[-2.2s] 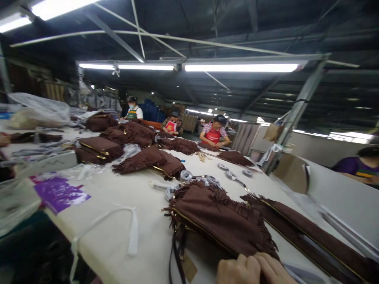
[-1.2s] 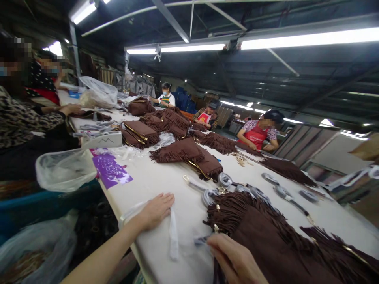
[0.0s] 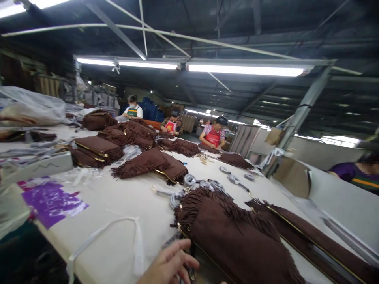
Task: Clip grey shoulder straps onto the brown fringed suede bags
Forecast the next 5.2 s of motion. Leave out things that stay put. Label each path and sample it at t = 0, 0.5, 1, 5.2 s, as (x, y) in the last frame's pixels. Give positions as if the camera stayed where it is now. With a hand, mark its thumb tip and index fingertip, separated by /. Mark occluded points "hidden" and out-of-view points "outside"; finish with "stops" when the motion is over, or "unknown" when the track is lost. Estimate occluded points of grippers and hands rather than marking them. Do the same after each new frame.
brown fringed suede bag: (231, 235) (231, 235) (242, 239) hidden
coiled grey shoulder strap: (176, 200) (176, 200) (176, 200) (175, 192)

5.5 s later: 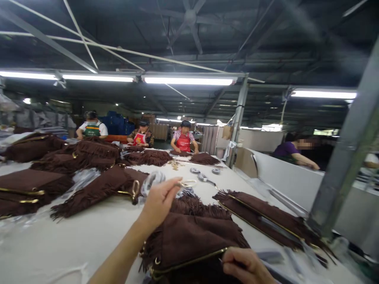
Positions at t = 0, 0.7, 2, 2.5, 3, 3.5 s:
coiled grey shoulder strap: (153, 185) (182, 225) (182, 226) (182, 226) (183, 227) (183, 229)
left hand: (176, 187)/(180, 185) (207, 239)/(214, 240) (217, 236)/(221, 247) (221, 228)/(222, 238) (223, 246)/(229, 252) (224, 249)/(227, 257)
right hand: (223, 265)/(229, 276) (222, 249)/(222, 258) (219, 242)/(222, 249) (239, 266)/(233, 250) (244, 256)/(240, 249) (236, 252)/(234, 252)

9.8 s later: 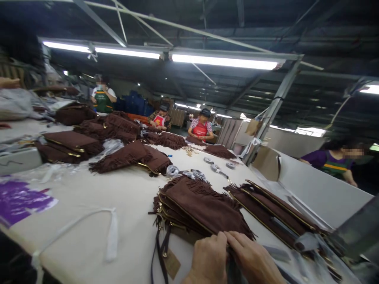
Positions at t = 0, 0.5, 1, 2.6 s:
brown fringed suede bag: (204, 208) (211, 215) (190, 206) (190, 206)
left hand: (223, 258)/(224, 245) (150, 206)/(156, 200) (100, 224)/(109, 209) (107, 226)/(111, 210)
right hand: (240, 247)/(223, 235) (245, 257)/(231, 237) (133, 230)/(127, 233) (140, 221)/(139, 226)

